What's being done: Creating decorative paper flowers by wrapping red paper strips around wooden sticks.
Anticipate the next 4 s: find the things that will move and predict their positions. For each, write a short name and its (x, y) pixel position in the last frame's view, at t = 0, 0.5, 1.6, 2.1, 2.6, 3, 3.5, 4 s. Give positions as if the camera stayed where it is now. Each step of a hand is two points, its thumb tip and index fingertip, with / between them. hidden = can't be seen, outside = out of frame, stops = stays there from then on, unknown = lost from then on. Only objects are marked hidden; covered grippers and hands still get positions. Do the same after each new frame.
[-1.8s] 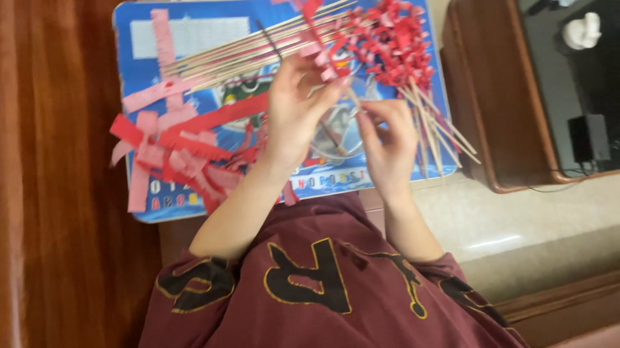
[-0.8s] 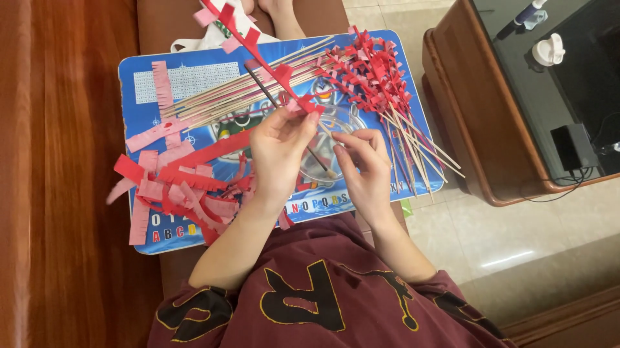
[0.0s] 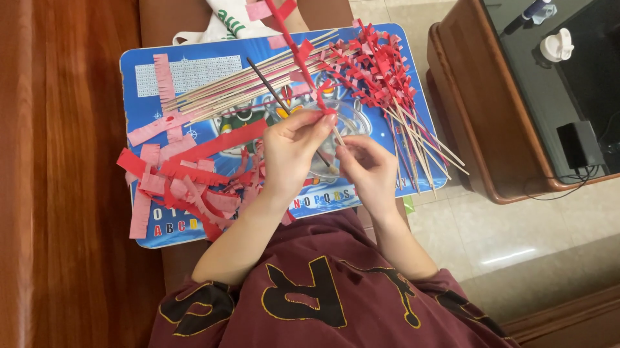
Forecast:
wooden stick wrapped in red paper fringe: (310, 82) (316, 81) (332, 87) (328, 84) (309, 96) (302, 95) (392, 77) (395, 82)
left hand: (328, 121)/(332, 117) (331, 126)/(333, 118) (331, 123)/(329, 115) (333, 125)/(334, 120) (317, 119)/(325, 110) (315, 116)/(321, 110) (284, 107)/(270, 80) (278, 108)/(272, 87)
right hand: (341, 151)/(340, 141) (341, 155)/(339, 149) (356, 141)/(357, 130) (347, 144)/(340, 136) (336, 153)/(334, 144) (334, 150)/(344, 145) (409, 105)/(412, 103) (412, 107)/(414, 102)

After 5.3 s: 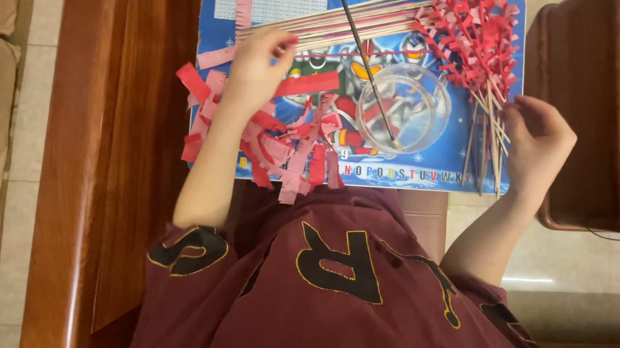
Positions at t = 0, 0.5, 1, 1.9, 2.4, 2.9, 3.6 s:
thin magenta-sided wooden stick: (341, 55) (341, 55) (341, 55) (543, 156) (485, 135) (481, 133) (490, 139)
red and pink fringed paper strip: (294, 86) (294, 86) (294, 86) (294, 86) (294, 86) (304, 82) (306, 54)
left hand: (290, 45)/(291, 36) (315, 62)/(315, 57) (272, 28)/(272, 25) (394, 148)/(411, 132) (284, 75)/(280, 59) (303, 86)/(305, 83) (309, 56)/(311, 44)
right hand: (509, 113)/(517, 99) (501, 116)/(505, 106) (491, 119)/(493, 110) (462, 142)/(462, 127) (453, 107)/(446, 106) (482, 115)/(466, 112) (485, 120)/(468, 120)

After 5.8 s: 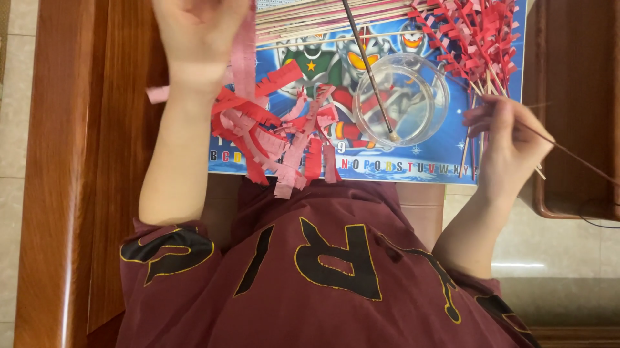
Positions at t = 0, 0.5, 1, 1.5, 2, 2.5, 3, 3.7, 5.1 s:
thin magenta-sided wooden stick: (523, 126) (507, 120) (495, 106) (507, 88) (463, 85) (426, 84) (428, 87) (424, 87) (431, 89)
red and pink fringed paper strip: hidden (340, 41) (418, 65) (422, 83) (424, 51) (422, 27) (422, 3) (443, 12) (436, 28)
right hand: (500, 101)/(483, 99) (492, 106)/(499, 87) (508, 110)/(507, 74) (496, 109)/(495, 89) (455, 120)/(472, 90) (422, 128)/(430, 98) (425, 130)/(435, 99) (423, 129)/(430, 100) (426, 128)/(438, 101)

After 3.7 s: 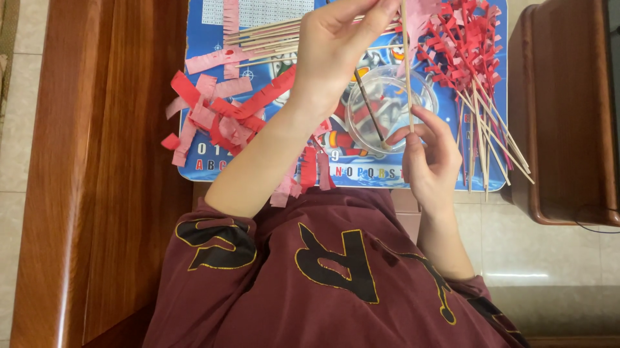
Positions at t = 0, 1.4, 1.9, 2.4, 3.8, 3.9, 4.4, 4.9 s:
thin magenta-sided wooden stick: (409, 97) (415, 99) (410, 107) (416, 110) (407, 102) stops
red and pink fringed paper strip: (417, 29) (409, 43) (432, 65) (432, 75) (425, 79) (418, 71) (409, 80) (423, 67)
left hand: (386, 10)/outside (399, 24)/(419, 3) (399, 30)/(417, 19) (397, 28)/(408, 10) (399, 31)/(411, 2) (398, 32)/(413, 10) (391, 30)/(408, 11) (395, 32)/(414, 22)
right hand: (412, 136)/(417, 109) (415, 135)/(425, 110) (413, 136)/(415, 113) (418, 136)/(414, 112) (403, 136)/(407, 108) (399, 136)/(405, 108) (404, 139)/(407, 113) (404, 133)/(405, 103)

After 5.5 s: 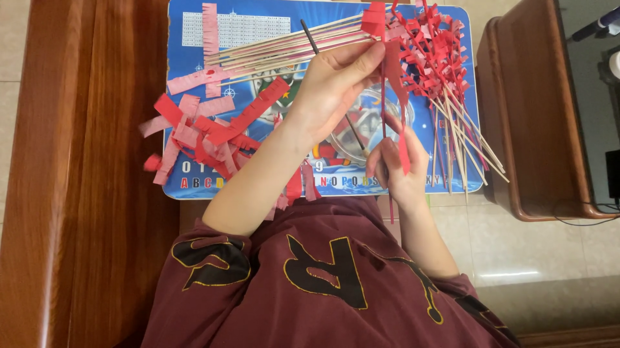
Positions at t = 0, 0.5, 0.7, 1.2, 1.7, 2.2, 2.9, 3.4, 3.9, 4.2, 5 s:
thin magenta-sided wooden stick: (384, 116) (387, 117) (402, 118) (337, 85) (368, 84) (360, 87) (356, 79) (366, 83) (375, 100) (371, 92) (392, 98)
red and pink fringed paper strip: (395, 82) (394, 90) (407, 88) (322, 76) (354, 69) (354, 75) (357, 71) (367, 70) (378, 95) (375, 77) (399, 80)
left hand: (373, 54)/(389, 42) (376, 60)/(396, 62) (385, 66)/(402, 67) (321, 65)/(323, 63) (345, 53)/(354, 56) (351, 64)/(359, 63) (353, 65)/(358, 67) (361, 72)/(372, 70) (366, 97)/(378, 99) (365, 81)/(380, 78) (386, 92)/(399, 84)
right hand: (387, 140)/(384, 113) (387, 146)/(384, 117) (392, 145)/(386, 119) (362, 140)/(367, 120) (387, 132)/(377, 122) (379, 135)/(360, 130) (378, 140)/(362, 130) (382, 138)/(365, 131) (385, 141)/(368, 138) (374, 137)/(369, 127) (396, 130)/(378, 131)

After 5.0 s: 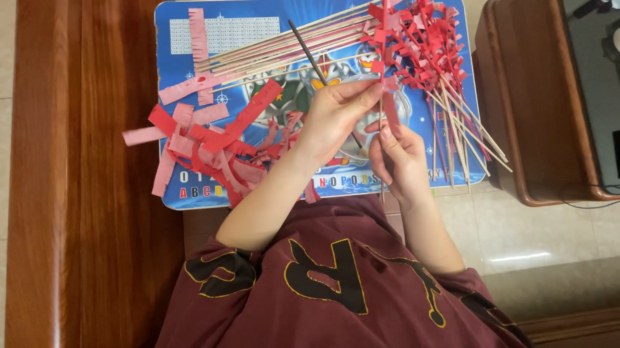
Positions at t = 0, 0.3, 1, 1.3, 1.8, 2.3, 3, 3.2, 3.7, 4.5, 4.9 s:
thin magenta-sided wooden stick: (382, 97) (372, 94) (371, 104) (343, 95) (336, 96) (355, 102) (350, 99) (355, 100) (362, 98) (363, 94) (363, 78)
red and pink fringed paper strip: (387, 77) (370, 68) (366, 82) (336, 76) (328, 77) (346, 80) (340, 76) (345, 77) (355, 77) (358, 69) (358, 51)
left hand: (374, 91)/(388, 81) (369, 84)/(378, 74) (362, 99)/(375, 92) (335, 85)/(343, 75) (327, 80)/(334, 74) (344, 87)/(353, 82) (335, 84)/(347, 75) (338, 88)/(353, 80) (357, 109)/(368, 92) (366, 114)/(376, 101) (373, 130)/(380, 125)
right hand: (389, 129)/(370, 130) (380, 130)/(367, 122) (388, 125)/(369, 129) (383, 105)/(376, 92) (393, 111)/(378, 96) (387, 121)/(364, 103) (362, 128)/(359, 113) (366, 127)/(361, 112) (377, 129)/(371, 117) (378, 131)/(369, 126) (385, 148)/(369, 151)

